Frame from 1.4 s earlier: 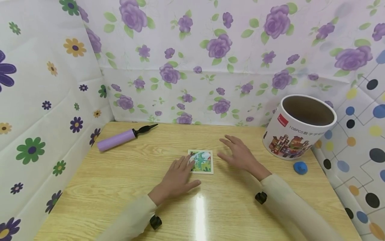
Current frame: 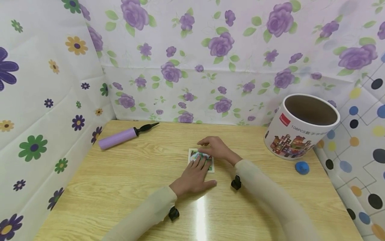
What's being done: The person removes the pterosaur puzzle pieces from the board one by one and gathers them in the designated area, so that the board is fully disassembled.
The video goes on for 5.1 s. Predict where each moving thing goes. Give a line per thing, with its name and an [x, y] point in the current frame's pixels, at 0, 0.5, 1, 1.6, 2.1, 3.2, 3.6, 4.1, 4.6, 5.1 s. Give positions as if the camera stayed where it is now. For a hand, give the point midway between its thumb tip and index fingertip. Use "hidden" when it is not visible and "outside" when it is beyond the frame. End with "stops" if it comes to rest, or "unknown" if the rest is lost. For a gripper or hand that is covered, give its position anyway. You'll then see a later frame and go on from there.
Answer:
puzzle corner piece with dark brown-green patch: [194, 153] [194, 152] [195, 151] [195, 152] [195, 152] [195, 151] [202, 148] [217, 149] [223, 154] [223, 155]
right hand: [196, 146] [191, 150] [190, 152] [190, 152] [190, 151] [191, 148] [200, 143] [214, 144] [219, 148] [219, 150]

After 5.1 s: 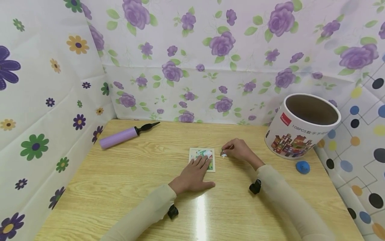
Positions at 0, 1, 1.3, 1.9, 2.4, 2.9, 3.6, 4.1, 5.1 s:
white and teal puzzle edge piece: [202, 153] [202, 153] [202, 153] [202, 153] [202, 154] [202, 154] [203, 153] [203, 153] [223, 149]
right hand: [220, 149] [216, 147] [208, 146] [197, 148] [195, 151] [195, 152] [197, 149] [198, 148] [220, 145]

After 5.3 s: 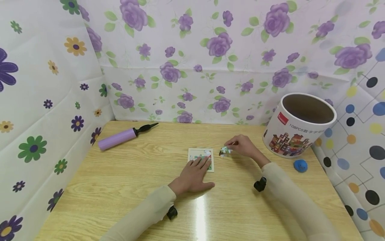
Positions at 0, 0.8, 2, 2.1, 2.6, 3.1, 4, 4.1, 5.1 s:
white and teal puzzle edge piece: [226, 151] [233, 154] hidden hidden hidden hidden hidden hidden [233, 154]
pale blue puzzle corner piece with red mark: [208, 154] [208, 154] [208, 154] [208, 154] [208, 154] [208, 154] [208, 153] [209, 153] [234, 152]
right hand: [223, 145] [229, 150] [217, 147] [214, 148] [204, 149] [202, 153] [204, 149] [206, 148] [231, 147]

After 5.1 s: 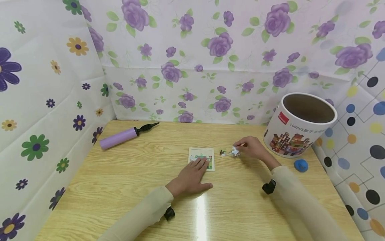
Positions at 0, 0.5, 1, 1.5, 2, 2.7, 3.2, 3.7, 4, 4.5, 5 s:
pale blue puzzle corner piece with red mark: [235, 152] [244, 154] stops
right hand: [231, 146] [240, 148] [240, 149] [239, 146] [224, 145] [202, 149] [194, 152] [191, 154] stops

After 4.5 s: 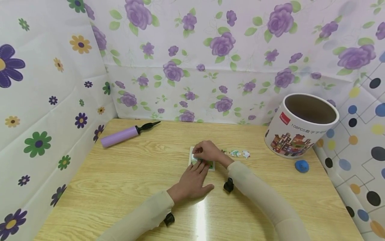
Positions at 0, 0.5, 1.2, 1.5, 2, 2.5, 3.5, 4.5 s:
pale blue puzzle edge piece with green marks: [195, 159] [195, 158] [197, 158] [200, 156] [217, 155] [224, 161] stops
right hand: [191, 154] [191, 154] [191, 152] [196, 149] [212, 150] [219, 156] [220, 157] [206, 153]

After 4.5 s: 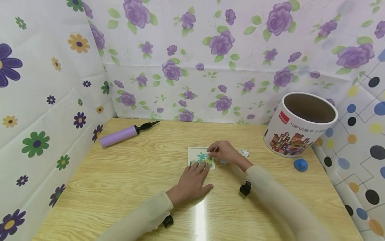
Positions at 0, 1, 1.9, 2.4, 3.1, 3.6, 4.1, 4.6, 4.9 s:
teal pterosaur body puzzle piece: [202, 157] [202, 157] [201, 159] [202, 159] [207, 157] [224, 157] [234, 161] [236, 163] [236, 163]
right hand: [205, 152] [198, 153] [198, 153] [198, 153] [207, 148] [222, 150] [231, 153] [232, 157] [231, 157]

